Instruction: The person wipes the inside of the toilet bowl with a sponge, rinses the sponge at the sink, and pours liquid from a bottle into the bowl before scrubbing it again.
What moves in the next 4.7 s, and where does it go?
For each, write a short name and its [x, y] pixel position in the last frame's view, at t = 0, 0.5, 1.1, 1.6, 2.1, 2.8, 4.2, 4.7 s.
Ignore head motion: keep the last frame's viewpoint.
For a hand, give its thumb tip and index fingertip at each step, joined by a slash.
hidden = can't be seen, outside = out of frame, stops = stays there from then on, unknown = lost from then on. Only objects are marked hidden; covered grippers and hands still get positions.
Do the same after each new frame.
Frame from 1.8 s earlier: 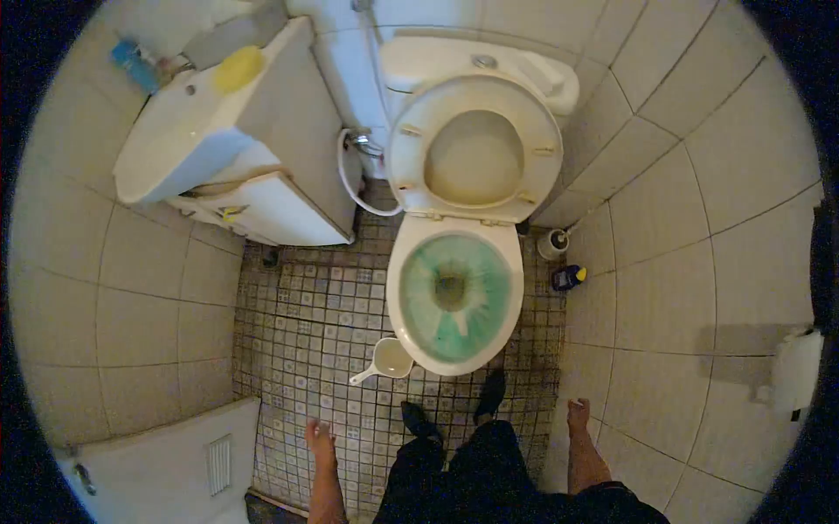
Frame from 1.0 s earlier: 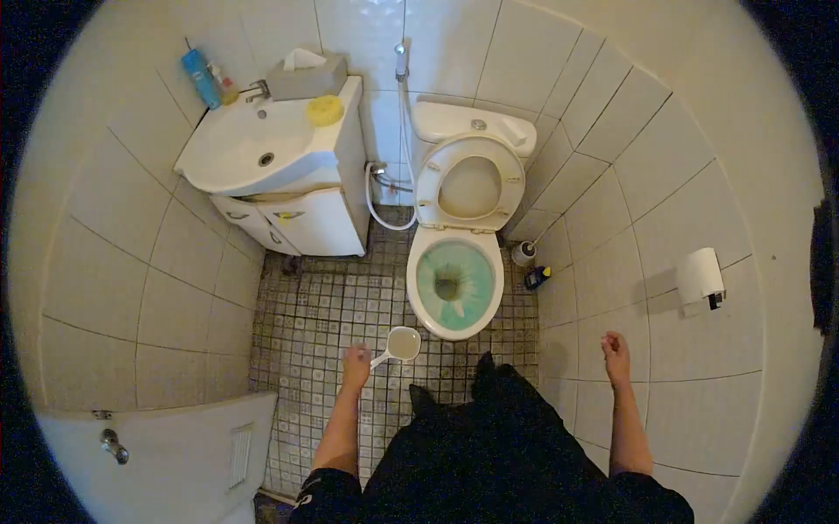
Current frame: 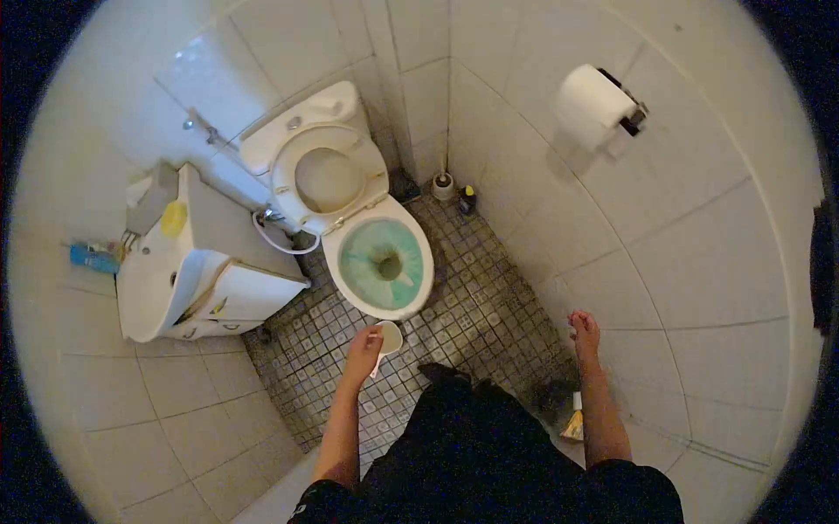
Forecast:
white rectangular sponge: [328, 103] [328, 103] [328, 103] [328, 103] [328, 103] [328, 103] [373, 299] [379, 279]
left hand: [381, 335]/[379, 328] [417, 365]/[416, 356] [404, 377]/[401, 368] [325, 339]/[323, 333] [293, 341]/[290, 336] [337, 285]/[334, 282] [363, 312]/[356, 321] [368, 310]/[357, 325]
right hand: [575, 313]/[573, 313] [594, 374]/[593, 373] [596, 371]/[594, 371] [554, 275]/[553, 277] [498, 191]/[498, 195] [349, 96]/[351, 95] [374, 296]/[366, 288] [381, 288]/[376, 277]

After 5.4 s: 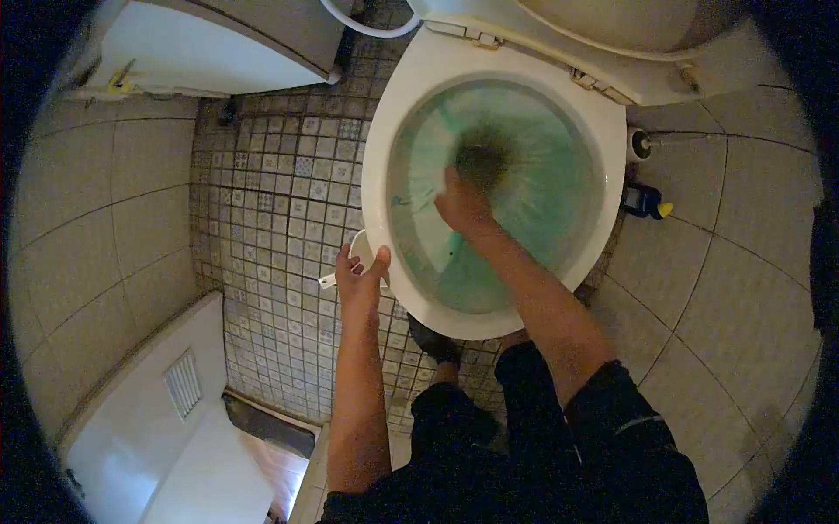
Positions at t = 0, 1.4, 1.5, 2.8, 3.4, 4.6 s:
white rectangular sponge: [443, 185] [433, 252] [440, 277] [517, 221] [515, 256] [538, 168]
left hand: [386, 246]/[347, 244] [414, 299]/[370, 287] [422, 311]/[375, 299] [431, 320]/[379, 298] stops
right hand: [430, 203]/[436, 170] [443, 274]/[433, 239] [450, 287]/[436, 254] [527, 242]/[506, 220] [515, 264]/[511, 246] [542, 189]/[548, 177]

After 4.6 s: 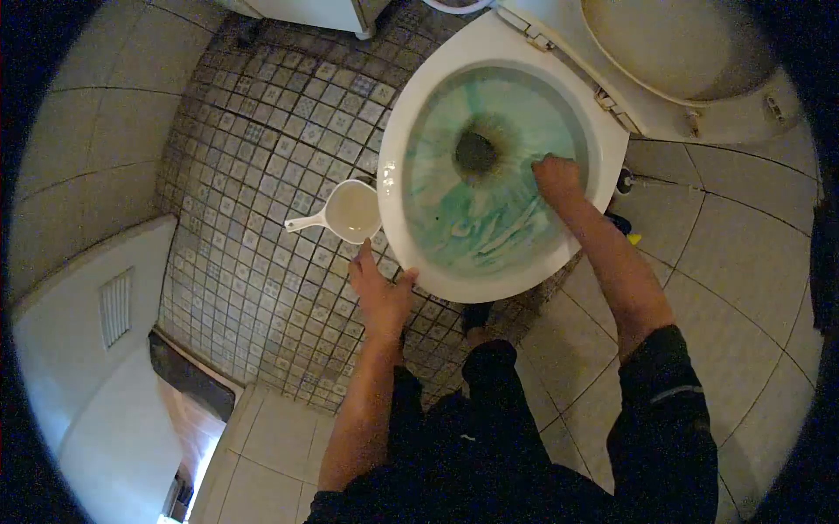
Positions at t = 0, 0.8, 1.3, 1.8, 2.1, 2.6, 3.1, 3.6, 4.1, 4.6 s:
white rectangular sponge: [537, 165] [518, 174] [534, 211] hidden hidden hidden [532, 191] [523, 185] [528, 215] [538, 222]
left hand: [413, 273]/[365, 238] [415, 275]/[368, 240] [416, 274]/[366, 239] [414, 272]/[366, 238] [415, 274]/[365, 239] [415, 272]/[367, 241] [415, 270]/[367, 237] [414, 271]/[367, 237] [324, 295]/[278, 258] [308, 177]/[278, 123]
right hand: [536, 185]/[543, 176] [528, 183]/[520, 162] [551, 204]/[538, 194] [560, 167]/[552, 154] [575, 172]/[564, 158] [563, 201]/[557, 190] [535, 205]/[526, 195] [527, 195]/[529, 177] [524, 236]/[546, 196] [533, 232]/[553, 227]

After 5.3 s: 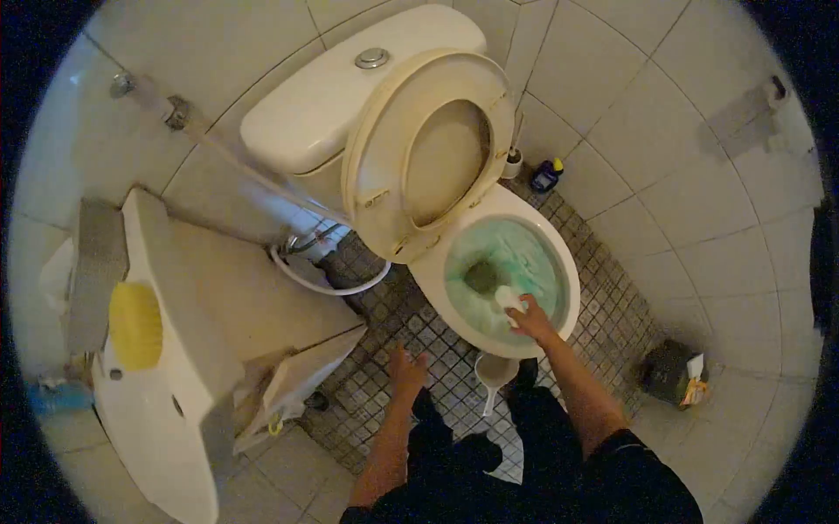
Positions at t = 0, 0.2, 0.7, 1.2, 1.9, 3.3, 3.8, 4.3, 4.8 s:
white rectangular sponge: [510, 301] [487, 300] [507, 227] [491, 229] [453, 272] [468, 250] [462, 248] [458, 252] [458, 270]
left hand: [429, 352]/[404, 340] [427, 333]/[403, 321] [432, 296]/[386, 273] [434, 296]/[392, 267] [431, 296]/[395, 276] [430, 294]/[392, 268] stops
right hand: [506, 309]/[520, 296] [483, 307]/[498, 295] [494, 234]/[511, 232] [482, 243]/[504, 230] [457, 287]/[465, 265] [466, 262]/[480, 245] [460, 262]/[472, 240] [453, 267]/[463, 245] [461, 284]/[467, 264]

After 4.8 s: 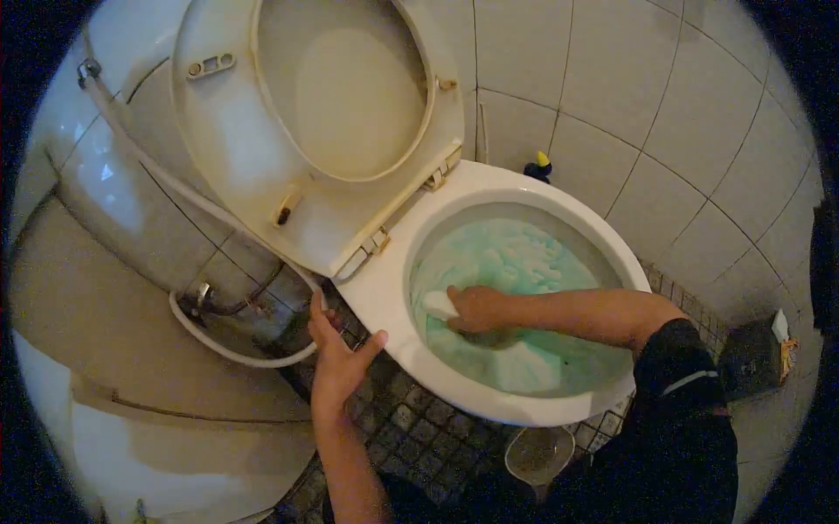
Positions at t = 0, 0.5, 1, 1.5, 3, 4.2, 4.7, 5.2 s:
white rectangular sponge: [438, 305] [445, 330] [455, 350] [530, 346] hidden [512, 221] [526, 225] [517, 222]
left hand: [383, 334]/[314, 290] [386, 336]/[320, 290] [383, 335]/[316, 289] [382, 335]/[316, 288] [375, 338]/[305, 293] [362, 333]/[296, 301] [351, 324]/[298, 302] [418, 381]/[363, 304]
right hand: [446, 326]/[451, 295] [459, 347]/[461, 321] [463, 360]/[464, 332] [551, 355]/[544, 330] [580, 294]/[582, 285] [521, 226]/[509, 219] [536, 233]/[530, 230] [589, 275]/[582, 262]

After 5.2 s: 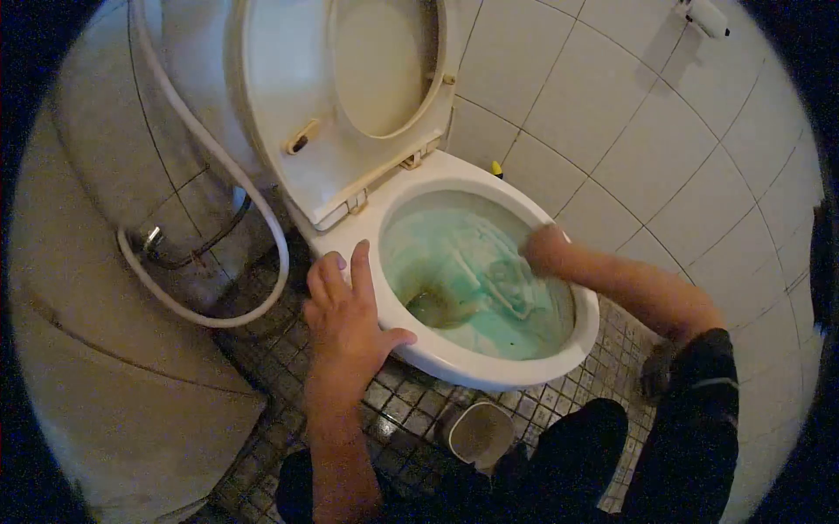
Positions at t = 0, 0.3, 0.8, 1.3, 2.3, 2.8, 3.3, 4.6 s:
white rectangular sponge: [480, 211] [475, 209] [467, 205] hidden hidden hidden hidden [410, 282]
right hand: [538, 265]/[532, 254] [544, 283]/[547, 282] [476, 216]/[476, 212] [556, 318]/[537, 304] [549, 296]/[534, 287] [555, 315]/[535, 299] [506, 258]/[487, 250] [410, 288]/[412, 272]

